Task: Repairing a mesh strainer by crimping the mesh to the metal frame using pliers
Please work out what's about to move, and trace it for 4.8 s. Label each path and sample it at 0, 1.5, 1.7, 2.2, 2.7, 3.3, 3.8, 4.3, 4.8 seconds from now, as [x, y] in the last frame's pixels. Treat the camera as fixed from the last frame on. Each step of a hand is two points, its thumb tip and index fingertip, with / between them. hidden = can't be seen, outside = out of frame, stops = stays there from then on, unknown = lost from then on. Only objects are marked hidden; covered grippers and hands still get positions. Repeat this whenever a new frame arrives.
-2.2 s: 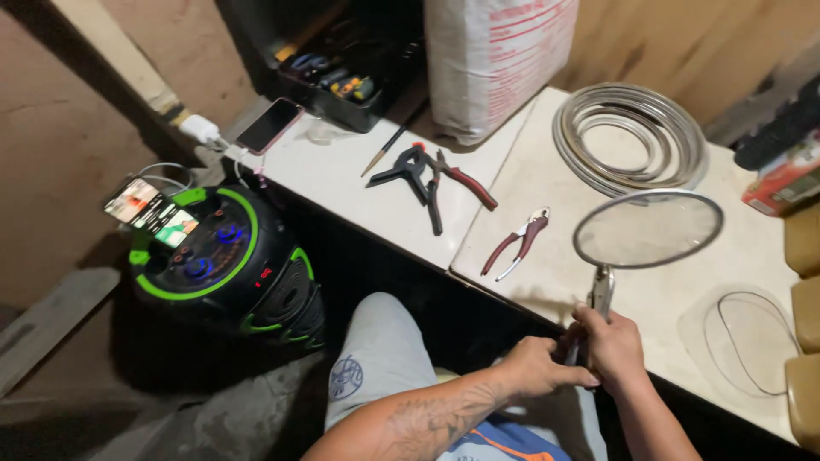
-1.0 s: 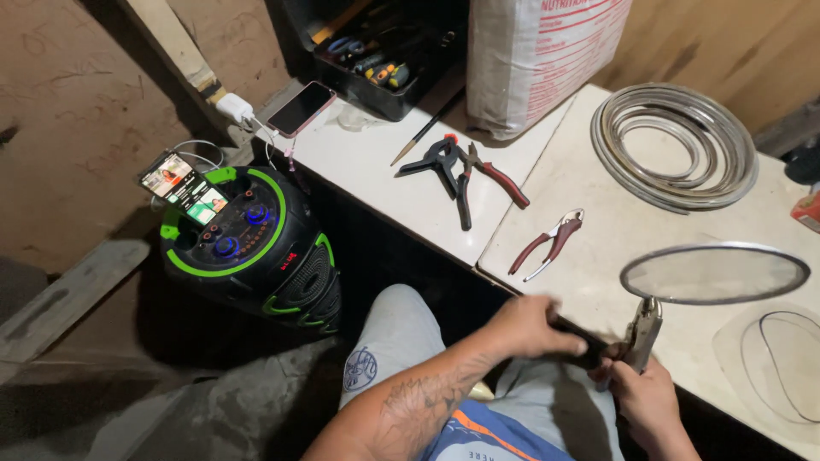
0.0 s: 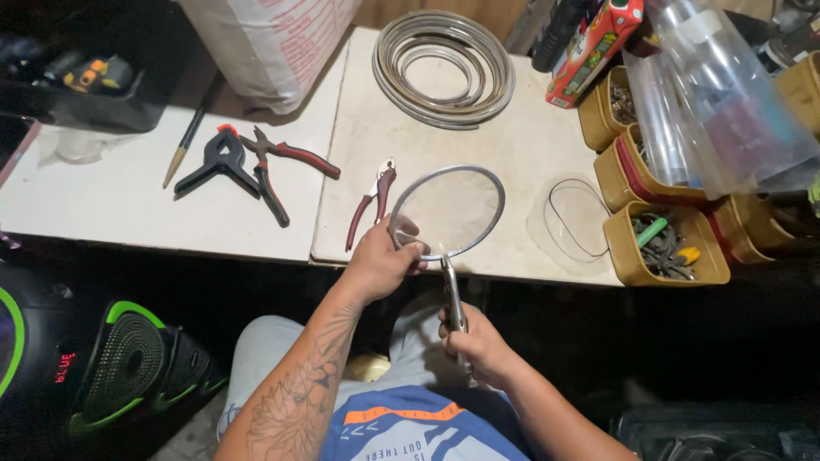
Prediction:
round metal-rimmed mesh strainer: [447, 213] [446, 220] [444, 220] [445, 221] [445, 220] [442, 215] [449, 189] [448, 163] [454, 155]
silver locking pliers: [456, 312] [457, 327] [459, 325] [463, 325] [462, 326] [469, 318] [469, 289] [458, 267] [468, 254]
left hand: [421, 244]/[415, 234] [414, 252]/[412, 237] [412, 250]/[410, 236] [411, 250]/[411, 237] [414, 250]/[411, 234] [411, 245]/[411, 230] [419, 220]/[417, 205] [425, 190]/[417, 171] [428, 182]/[424, 166]
right hand: [448, 347]/[443, 323] [446, 354]/[442, 332] [450, 351]/[444, 331] [453, 352]/[454, 334] [450, 350]/[449, 332] [458, 343]/[464, 329] [458, 320]/[463, 309] [445, 289]/[448, 279] [454, 268]/[451, 261]

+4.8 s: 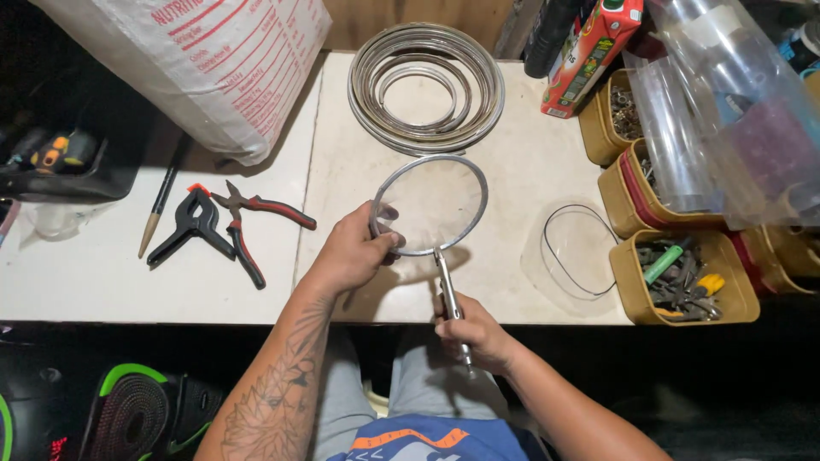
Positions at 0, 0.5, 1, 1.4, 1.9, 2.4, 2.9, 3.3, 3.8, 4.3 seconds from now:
round metal-rimmed mesh strainer: [429, 205] [414, 206] [412, 198] [461, 178] [457, 169] [471, 181] [453, 198] [402, 196] [386, 192] [390, 189]
silver locking pliers: [452, 309] [432, 312] [416, 300] [424, 281] [431, 278] [460, 286] [456, 304] [421, 304] [405, 297] [408, 292]
left hand: [400, 241]/[398, 220] [374, 238]/[376, 213] [371, 278]/[358, 251] [410, 322]/[414, 317] [435, 337]/[428, 323] [429, 287]/[402, 256] [411, 243]/[420, 222] [362, 216]/[368, 222] [341, 223]/[355, 219] [347, 221]/[362, 215]
right hand: [437, 327]/[435, 317] [416, 331]/[419, 323] [400, 317]/[407, 312] [405, 285]/[416, 286] [401, 304]/[409, 276] [439, 321]/[441, 306] [445, 344]/[452, 330] [411, 345]/[412, 325] [395, 334]/[395, 318] [397, 328]/[398, 317]

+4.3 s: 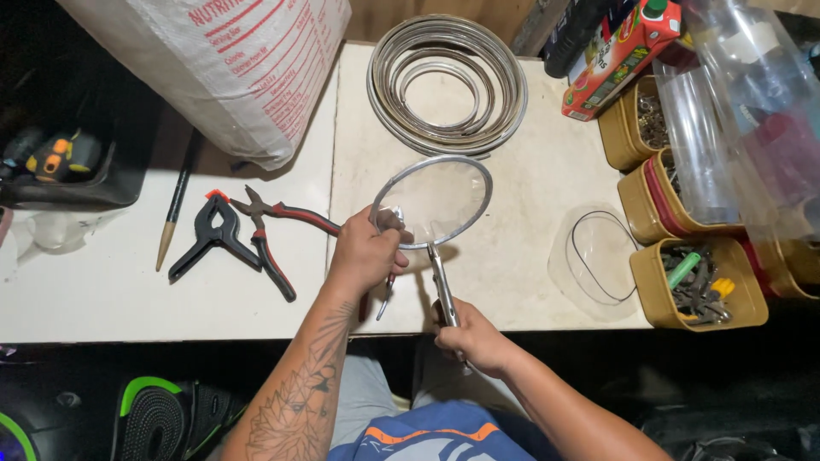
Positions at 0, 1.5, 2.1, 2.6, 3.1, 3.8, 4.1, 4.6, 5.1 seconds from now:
round metal-rimmed mesh strainer: [432, 201] [453, 205] [459, 209] [464, 209] [460, 206] [452, 210] [447, 208] [449, 206] [455, 212]
silver locking pliers: [446, 302] [470, 305] [476, 306] stops
left hand: [392, 237]/[405, 229] [415, 235]/[424, 231] [418, 237]/[427, 234] [421, 235]/[429, 233] [419, 237]/[427, 235] [437, 249]/[434, 237] [430, 246]/[430, 237] stops
right hand: [437, 339]/[436, 328] [461, 340]/[457, 327] [473, 337]/[469, 325] [470, 337]/[467, 324] [477, 334]/[473, 321] [468, 344]/[469, 331] [473, 339]/[472, 325] stops

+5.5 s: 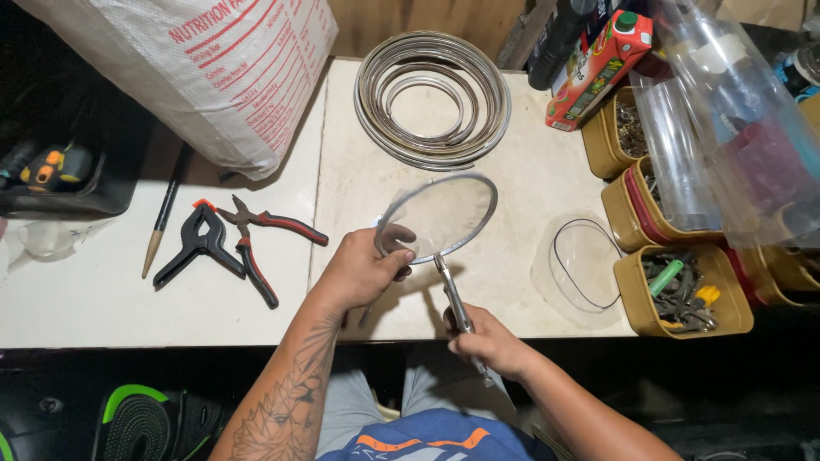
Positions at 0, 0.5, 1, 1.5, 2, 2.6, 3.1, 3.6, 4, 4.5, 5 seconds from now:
round metal-rimmed mesh strainer: [436, 219] [438, 219] [444, 223] [435, 219] [439, 225] [434, 222] [439, 226] [436, 224] [440, 226] [445, 229] [448, 236]
left hand: [407, 255]/[415, 241] [406, 255]/[411, 239] [413, 256]/[420, 242] [407, 254]/[410, 249] [407, 260]/[415, 246] [399, 256]/[405, 241] [407, 262]/[414, 247] [399, 257]/[406, 241] [400, 260]/[409, 244] [405, 264]/[413, 253] [399, 277]/[401, 279]
right hand: [453, 343]/[453, 333] [464, 346]/[458, 331] [459, 346]/[461, 340] [460, 344]/[461, 332] [462, 347]/[464, 339] [464, 339]/[462, 331] [463, 342]/[464, 334] [465, 340]/[465, 331] [467, 344]/[468, 335] [461, 343]/[462, 335] [462, 340]/[469, 338]

